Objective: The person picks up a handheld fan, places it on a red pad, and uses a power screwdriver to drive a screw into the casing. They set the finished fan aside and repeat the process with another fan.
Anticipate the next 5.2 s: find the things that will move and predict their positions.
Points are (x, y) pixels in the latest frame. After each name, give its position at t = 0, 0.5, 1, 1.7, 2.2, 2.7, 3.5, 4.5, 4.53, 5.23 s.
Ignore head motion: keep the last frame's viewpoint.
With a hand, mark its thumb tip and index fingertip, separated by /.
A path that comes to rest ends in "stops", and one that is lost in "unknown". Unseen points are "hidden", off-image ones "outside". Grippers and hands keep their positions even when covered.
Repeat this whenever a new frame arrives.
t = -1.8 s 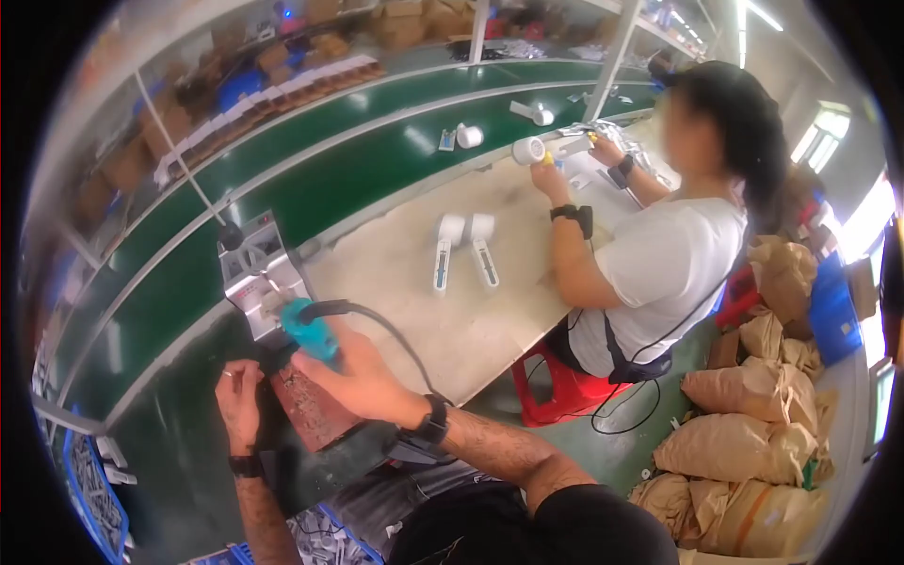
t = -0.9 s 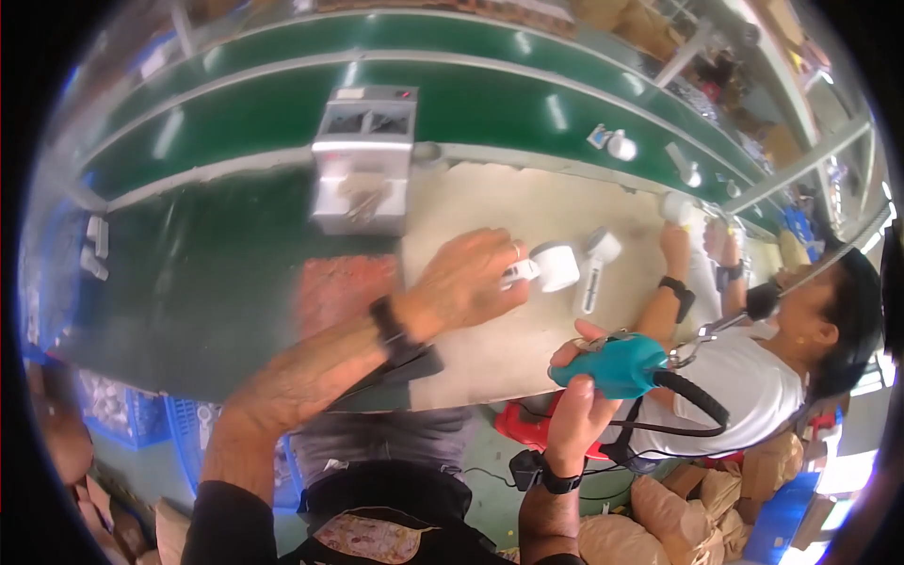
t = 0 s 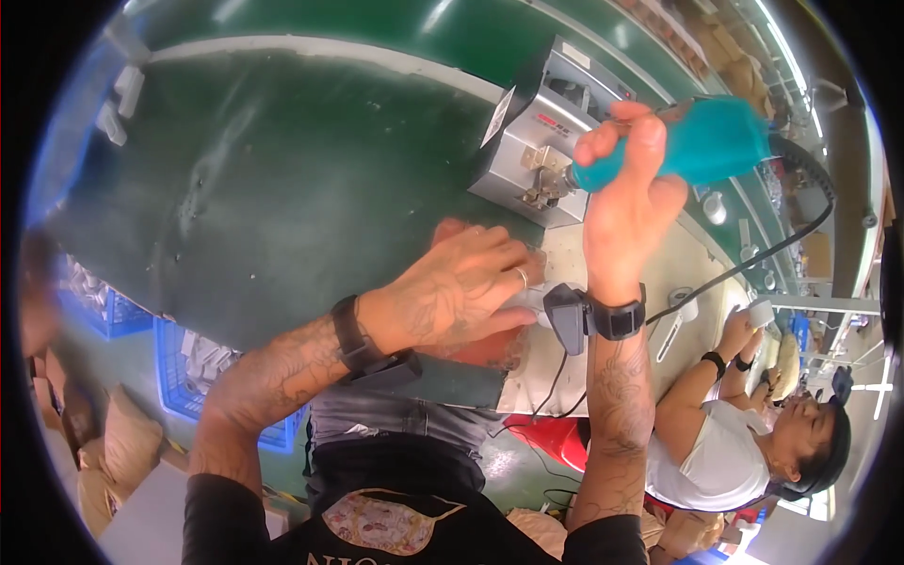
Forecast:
teal power screwdriver: (678, 147) (685, 215) (679, 284) (666, 256) (667, 157) (686, 318) (659, 313) (678, 463) (677, 466) (666, 370)
white handheld fan: (525, 301) (532, 295) (534, 297) (535, 299) (520, 298) (534, 295) (525, 297) (269, 163) stops
white handheld fan: (678, 322) (678, 322) (678, 322) (678, 322) (678, 322) (678, 322) (678, 322) (679, 320) (678, 320) (552, 329)
left hand: (521, 314)/(530, 277) (519, 313)/(529, 274) (521, 315)/(531, 278) (522, 312)/(534, 276) (522, 313)/(539, 279) (514, 308)/(535, 272) (506, 299)/(533, 275) (677, 330)/(663, 308) (676, 329)/(663, 308) (520, 338)/(538, 320)
right hand: (651, 118)/(612, 112) (656, 184)/(613, 170) (662, 280)/(621, 233) (640, 239)/(603, 226) (626, 131)/(600, 134) (674, 324)/(629, 266) (621, 322)/(599, 293) (667, 488)/(640, 425) (665, 489)/(639, 427) (647, 383)/(626, 319)

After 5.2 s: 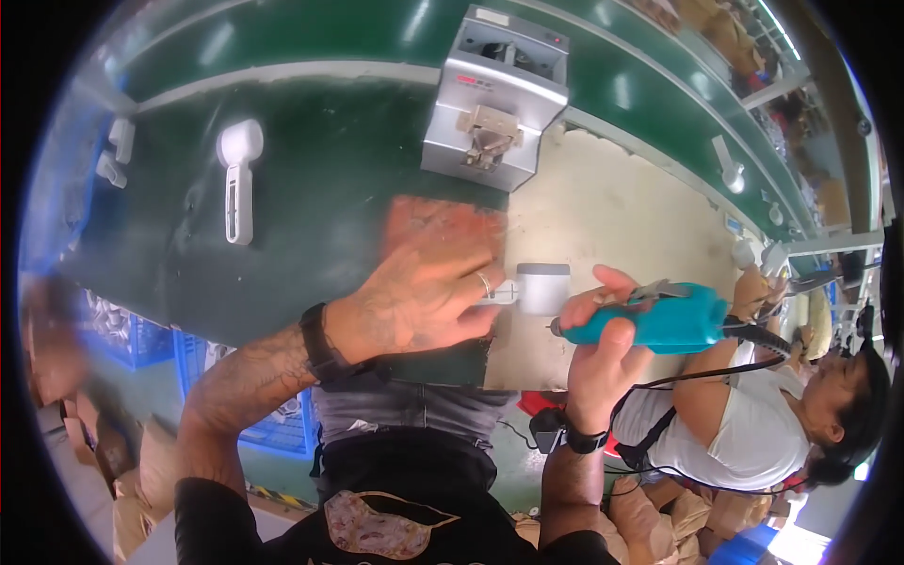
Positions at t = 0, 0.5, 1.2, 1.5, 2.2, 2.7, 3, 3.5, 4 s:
teal power screwdriver: (650, 321) (635, 310) (630, 297) (628, 307) (668, 194) (584, 76) (597, 126) (616, 198) (602, 189)
white handheld fan: (511, 291) (481, 297) (481, 302) (480, 305) (496, 267) (470, 258) (478, 260) stops
left hand: (488, 308)/(499, 285) (491, 316)/(493, 277) (488, 315)/(470, 293) (487, 323)/(469, 296) (488, 271)/(484, 249) (484, 288)/(491, 245) (477, 278)/(490, 237) stops
right hand: (620, 334)/(599, 272) (646, 344)/(585, 236) (623, 319)/(572, 223) (613, 326)/(567, 226) (669, 177)/(594, 121) (534, 56)/(512, 73) (542, 104)/(516, 112) (570, 188)/(549, 172) (559, 178)/(538, 185)

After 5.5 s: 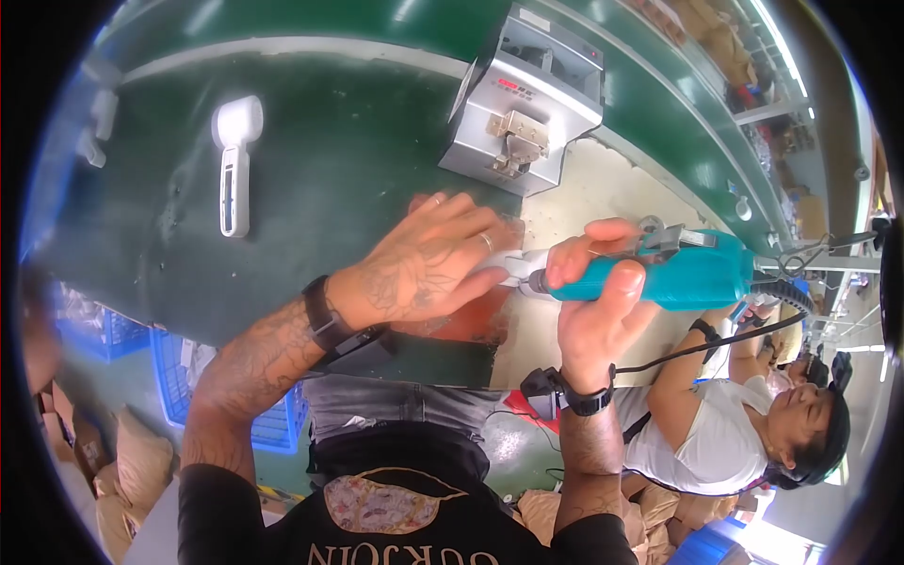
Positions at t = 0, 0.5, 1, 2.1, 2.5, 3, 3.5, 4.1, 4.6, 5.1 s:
teal power screwdriver: (653, 274) (646, 259) (667, 410) (670, 410) (716, 276) (636, 107) (666, 230) (647, 218) (652, 106) (683, 221)
white handheld fan: (508, 266) (498, 258) (342, 178) (253, 146) stops
white handheld fan: hidden (680, 302) (680, 302) (630, 277) (514, 284) (490, 256) (504, 260) (511, 258) (496, 256) (505, 262)
left hand: (488, 275)/(510, 243) (486, 271)/(508, 239) (330, 221)/(329, 183) (602, 272)/(595, 247) (497, 284)/(500, 254) (504, 279)/(512, 234) (492, 273)/(510, 239) stops
right hand: (636, 274)/(592, 228) (602, 251)/(571, 233) (673, 439)/(630, 375) (657, 438)/(628, 374) (724, 282)/(660, 206) (593, 80)/(564, 85) (644, 217)/(603, 178) (607, 207)/(578, 205) (615, 81)/(584, 83) (664, 199)/(609, 169)

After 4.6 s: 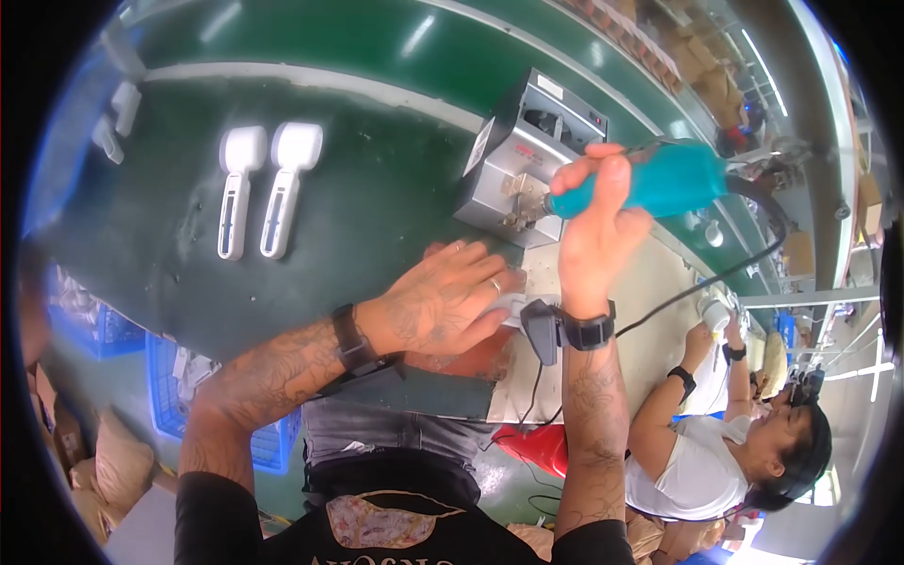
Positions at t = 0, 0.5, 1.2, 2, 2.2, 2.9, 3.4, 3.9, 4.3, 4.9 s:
teal power screwdriver: (646, 182) (663, 282) (637, 317) (659, 391) (650, 355) (638, 312) (646, 314) (642, 309) (688, 307) (633, 311)
white handheld fan: (507, 307) (513, 311) (514, 309) (350, 210) (303, 194) stops
left hand: (497, 314)/(510, 288) (497, 316)/(513, 285) (493, 318)/(516, 289) (336, 246)/(346, 211) (317, 225)/(320, 185) unknown
right hand: (617, 162)/(590, 158) (649, 266)/(605, 236) (616, 316)/(583, 293) (659, 403)/(625, 356) (638, 349)/(621, 318) (619, 308)/(634, 277) (627, 312)/(635, 281) (623, 306)/(633, 279) (613, 308)/(623, 281) (611, 310)/(630, 281)

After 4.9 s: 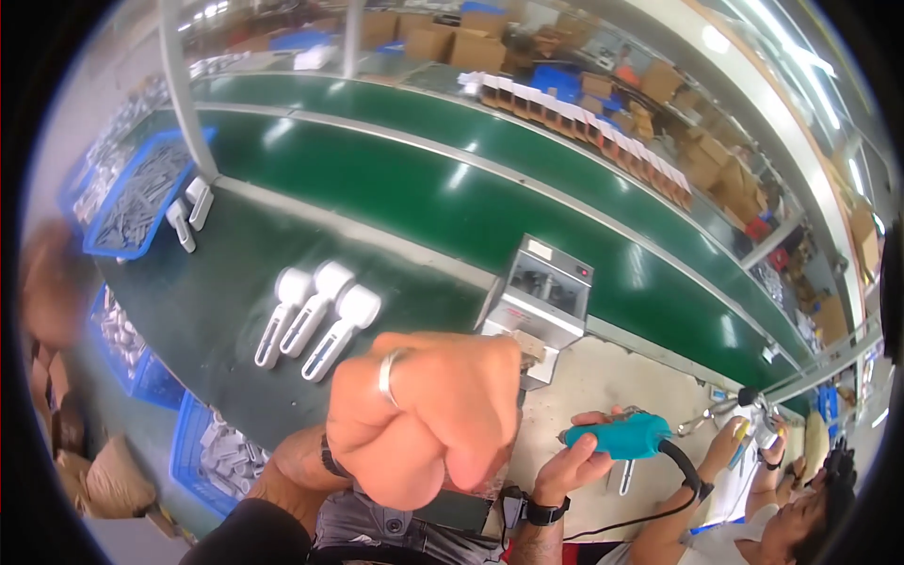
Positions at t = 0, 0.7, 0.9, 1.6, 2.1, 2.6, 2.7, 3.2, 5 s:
teal power screwdriver: (619, 436) (629, 541) (623, 549) (624, 509) (608, 461) (604, 454) (604, 455) (602, 458) (597, 351)
white handheld fan: (627, 472) (627, 472) (634, 447) (525, 457) (506, 456) (502, 454) (501, 454) (502, 453) (494, 438)
left hand: (510, 406)/(436, 474) (637, 450)/(617, 428) (635, 458)/(617, 432) (508, 458)/(520, 441) (501, 466)/(510, 442) (502, 465)/(510, 441) (501, 464)/(509, 440) (501, 467)/(509, 439) (495, 455)/(508, 424)
right hand: (594, 437)/(620, 410) (597, 542)/(615, 506) (591, 551)/(614, 517) (600, 519)/(595, 470) (603, 474)/(574, 416) (599, 462)/(573, 411) (596, 464)/(573, 412) (590, 468)/(566, 413) (559, 335)/(544, 332)

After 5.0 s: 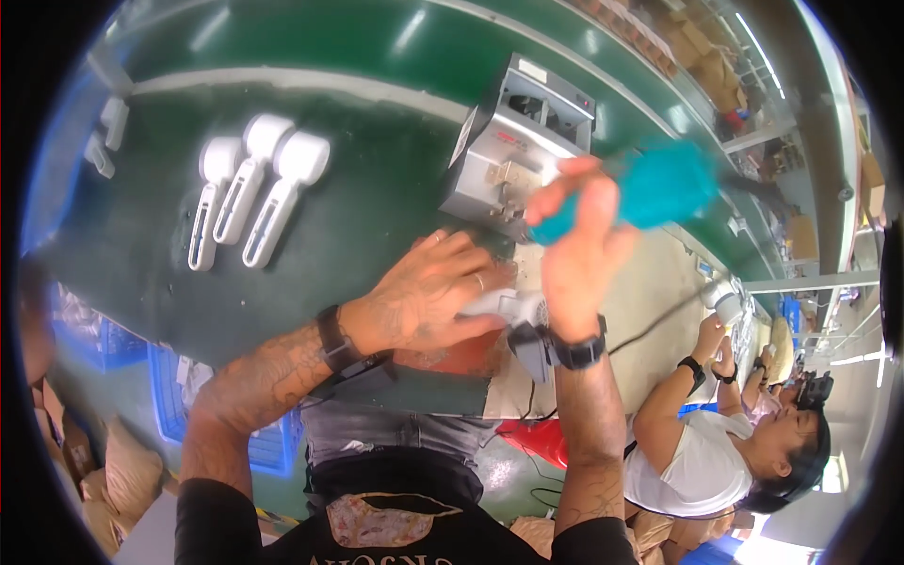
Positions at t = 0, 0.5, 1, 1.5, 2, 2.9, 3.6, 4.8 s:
teal power screwdriver: (631, 195) (645, 282) (630, 275) (624, 166) (656, 311) (631, 316) (664, 278) (597, 281)
white handheld fan: (497, 305) (503, 307) (504, 306) (494, 304) (507, 303) (501, 305) (394, 245) (286, 196)
left hand: (493, 324)/(505, 284) (497, 323)/(511, 280) (498, 319)/(509, 277) (500, 323)/(511, 281) (492, 310)/(513, 277) (487, 314)/(505, 288) (377, 277)/(375, 254) (430, 180)/(427, 184)
right hand: (587, 167)/(556, 166) (620, 278)/(588, 243) (605, 267)/(572, 256) (600, 143)/(569, 142) (648, 310)/(603, 261) (605, 313)/(574, 291) (662, 260)/(649, 241) (559, 276)/(601, 230)

